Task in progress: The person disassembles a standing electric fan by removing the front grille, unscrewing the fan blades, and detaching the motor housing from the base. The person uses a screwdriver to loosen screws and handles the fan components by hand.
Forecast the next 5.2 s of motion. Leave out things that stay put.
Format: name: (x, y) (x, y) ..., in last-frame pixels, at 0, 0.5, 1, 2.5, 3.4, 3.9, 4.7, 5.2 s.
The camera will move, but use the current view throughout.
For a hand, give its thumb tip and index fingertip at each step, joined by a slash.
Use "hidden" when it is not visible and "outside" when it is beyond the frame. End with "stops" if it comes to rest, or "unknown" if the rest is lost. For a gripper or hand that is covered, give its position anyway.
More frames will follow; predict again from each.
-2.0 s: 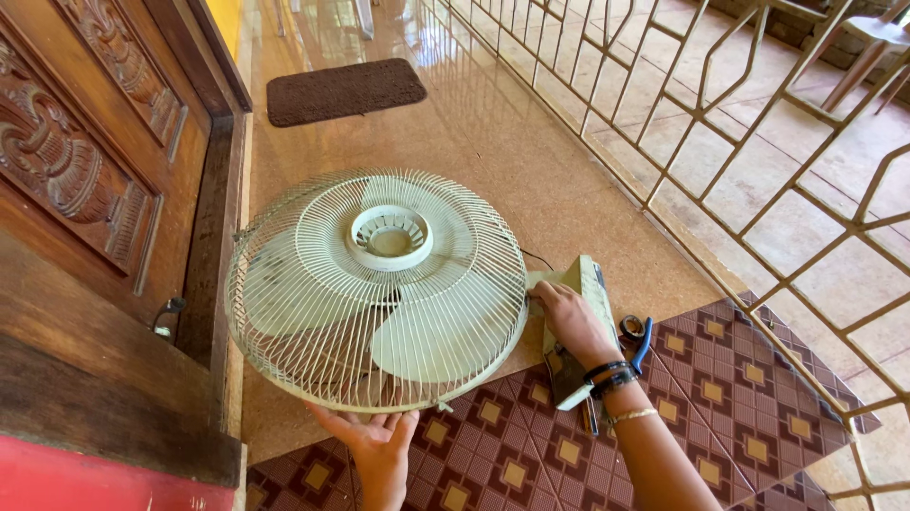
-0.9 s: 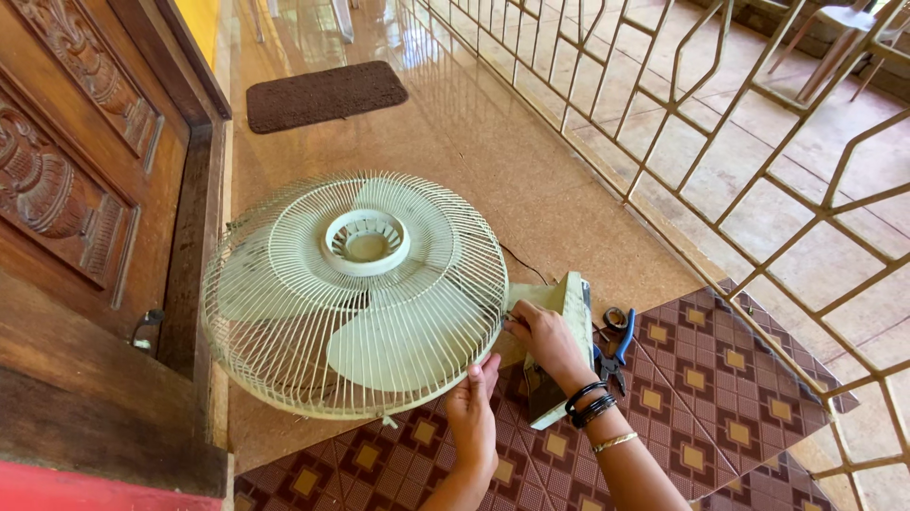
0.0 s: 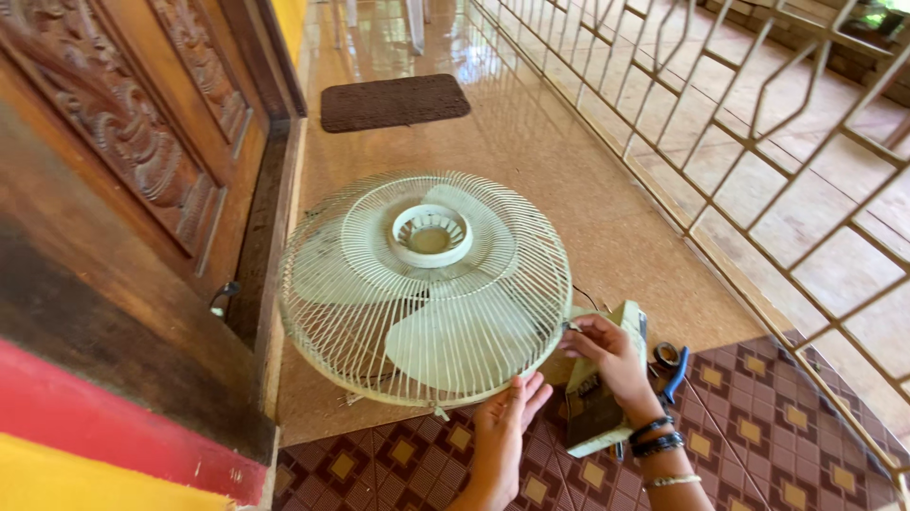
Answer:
pale green electric fan body: (444, 324) (461, 281) stops
round wire front grille: (429, 260) (444, 263) (423, 266) (695, 194) (842, 332) (843, 331) (856, 343) (856, 343)
left hand: (515, 378)/(534, 372) (482, 492)/(490, 480) (268, 304)/(271, 307) (466, 149)/(461, 119) (794, 227)/(741, 190) (821, 223)/(763, 184) (776, 215)/(734, 160) (435, 287)/(418, 258)
right hand: (572, 332)/(566, 324) (589, 302)/(568, 305) (576, 265)/(558, 279) (815, 353)/(807, 329) (892, 479)/outside (860, 464)/(887, 464) outside (763, 438)/(786, 444)

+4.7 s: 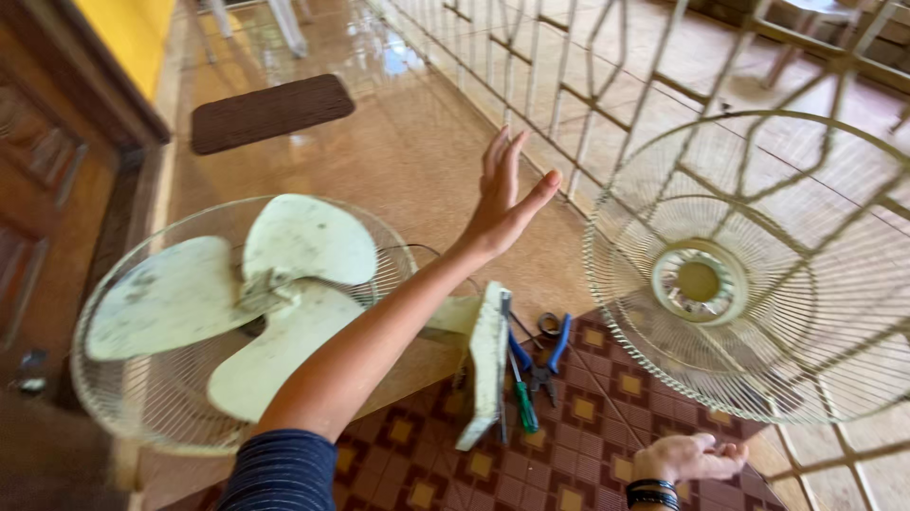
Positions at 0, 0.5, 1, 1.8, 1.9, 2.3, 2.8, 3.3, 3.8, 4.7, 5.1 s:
pale green electric fan body: (291, 305) (291, 305) (291, 305) (274, 335) (277, 337) (279, 332) (269, 333) (254, 335) (243, 336) (247, 340) (261, 350)
left hand: (551, 181)/(520, 131) (259, 327)/(242, 298) (201, 395)/(177, 351) outside/(166, 504) outside/(173, 510) (241, 501)/(173, 499) (237, 497)/(157, 501) (233, 464)/(147, 488) (242, 444)/(159, 468) (255, 491)/outside (247, 490)/(236, 485)
right hand: (705, 436)/(740, 444) (609, 392)/(624, 393) (281, 459)/(288, 396) (324, 454)/(306, 408) (320, 456)/(307, 408) (321, 449)/(319, 399) (321, 446)/(333, 393) (327, 429)/(358, 352) (344, 424)/(380, 340) (460, 440)/(464, 432) (516, 417)/(525, 402)

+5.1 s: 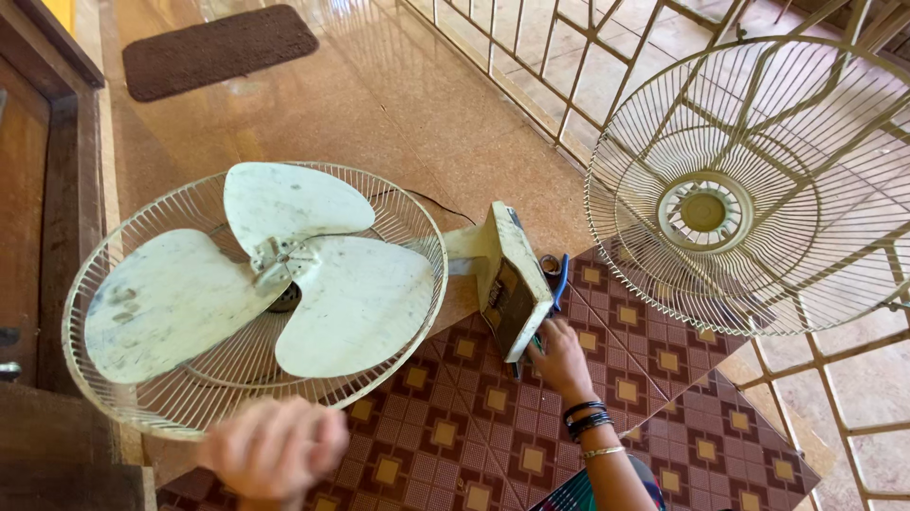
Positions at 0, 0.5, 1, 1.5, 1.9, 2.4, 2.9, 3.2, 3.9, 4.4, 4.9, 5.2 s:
pale green electric fan body: (306, 274) (293, 271) (302, 264) (293, 272) (293, 285) (273, 303) (294, 307) (298, 321) (302, 326) (308, 323) (319, 314) (321, 308)
brown-handled screwdriver: (516, 369) (508, 378) (498, 387) (489, 397) (476, 381) (501, 340) (460, 275) (408, 281) (427, 292) (422, 296) (400, 297) (386, 297)
left hand: (316, 406)/(294, 406) (544, 323)/(499, 275) (545, 312)/(512, 259) (414, 376)/(399, 361) (305, 400)/(280, 445) (311, 421)/(279, 488) (318, 408)/(277, 441) (246, 391)/(243, 372) (189, 330)/(189, 327) (201, 304)/(199, 296) (233, 265)/(237, 256) (240, 256)/(247, 251)
right hand: (529, 340)/(535, 327) (495, 361)/(514, 328) (482, 389)/(505, 380) (499, 406)/(518, 404) (510, 377)/(508, 353) (550, 309)/(547, 275) (520, 234)/(516, 226) (461, 254)/(466, 231) (482, 270)/(489, 247) (471, 278)/(480, 253) (452, 286)/(461, 261) (441, 288)/(451, 264)

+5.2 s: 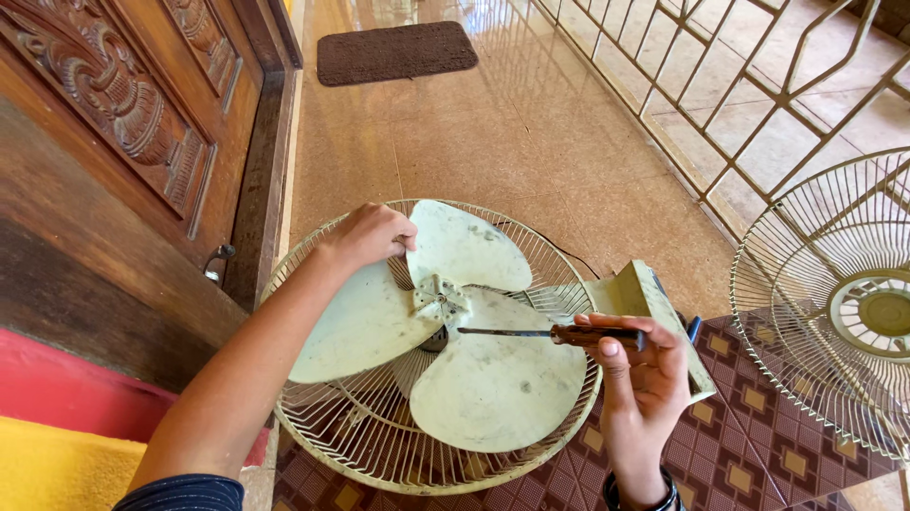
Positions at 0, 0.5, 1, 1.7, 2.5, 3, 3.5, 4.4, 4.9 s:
pale green electric fan body: (455, 315) (460, 314) (455, 321) (456, 334) (457, 341) (453, 341) (453, 338) (443, 335) (451, 313)
brown-handled screwdriver: (559, 335) (541, 337) (549, 325) (553, 317) (552, 364) (576, 380) (691, 464) (593, 470) (597, 335)
left hand: (402, 251)/(409, 249) (434, 240)/(442, 245) (420, 379)/(460, 271) (440, 373)/(447, 271) (443, 392)/(433, 285) (412, 372)/(410, 293) (212, 353)/(260, 347) (316, 311)/(337, 297) (380, 326)/(394, 323)
right hand: (611, 341)/(626, 321) (591, 344)/(606, 320) (604, 322)/(616, 302) (605, 318)/(620, 298) (604, 371)/(618, 347) (642, 386)/(651, 366) (763, 459)/(751, 445) (554, 477)/(558, 450) (558, 349)/(560, 339)

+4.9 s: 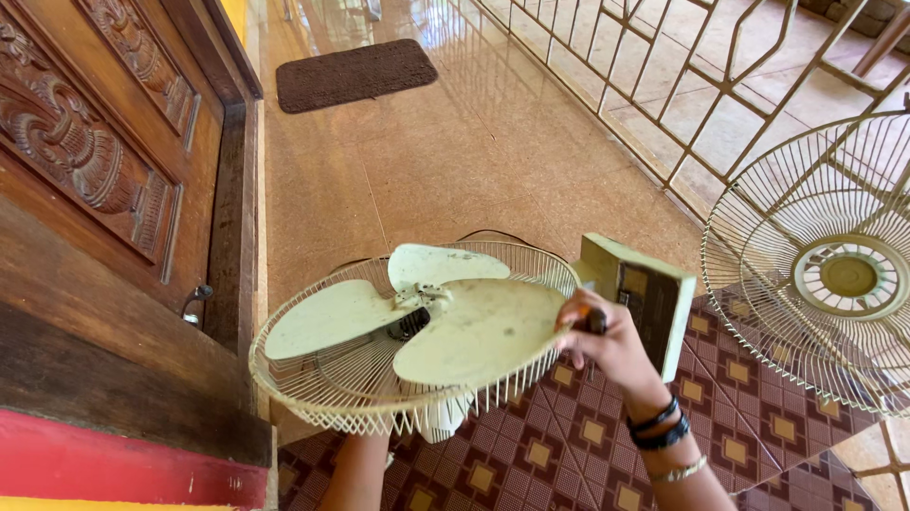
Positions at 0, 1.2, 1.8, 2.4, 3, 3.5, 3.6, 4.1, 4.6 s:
pale green electric fan body: (448, 319) (458, 315) (467, 321) (485, 294) (486, 277) (461, 260) (465, 259) (459, 253) (460, 244)
brown-handled screwdriver: (593, 321) (581, 438) (520, 454) (570, 446) (579, 420) (661, 289) (651, 279) (637, 278) (636, 265)
left hand: (378, 342)/(391, 337) (394, 392)/(329, 347) (430, 370)/(360, 365) (408, 156)/(373, 203) (377, 127)/(363, 170) (358, 118)/(332, 154) (364, 119)/(337, 153) (378, 108)/(346, 135) (396, 126)/(356, 128)
right hand: (558, 338)/(558, 330) (480, 398)/(505, 365) (484, 384)/(484, 404) (550, 350)/(530, 389) (557, 320)/(523, 344) (621, 270)/(661, 268) (612, 270)/(662, 259) (603, 282)/(635, 278) (608, 265)/(639, 267)

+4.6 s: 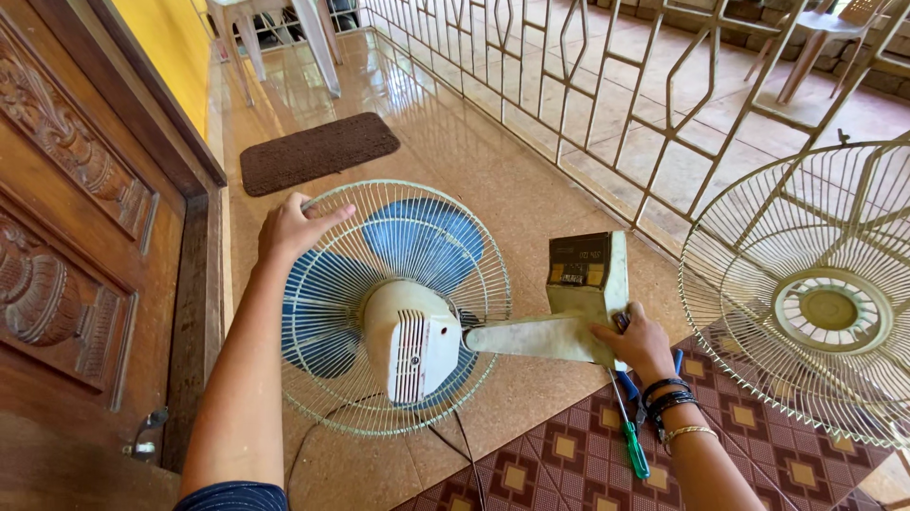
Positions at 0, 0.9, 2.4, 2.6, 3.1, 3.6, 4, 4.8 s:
pale green electric fan body: (434, 324) (438, 347) (390, 349) (388, 351) (384, 359) (375, 349) (363, 349) (351, 346)
brown-handled screwdriver: (621, 324) (596, 309) (560, 454) (560, 469) (560, 484) (561, 480) (559, 476) outside
left hand: (353, 212)/(313, 215) (407, 318)/(351, 240) (466, 469)/(433, 455) (467, 479)/(428, 460) (421, 486)/(397, 474) (399, 467)/(379, 447) (367, 474)/(344, 464) (363, 487)/(367, 475)
right hand: (592, 328)/(625, 325) (575, 318)/(606, 308) (616, 412)/(588, 419) (594, 448)/(578, 467) (586, 471)/(581, 481) (588, 466)/(583, 476) (589, 461)/(583, 474) outside

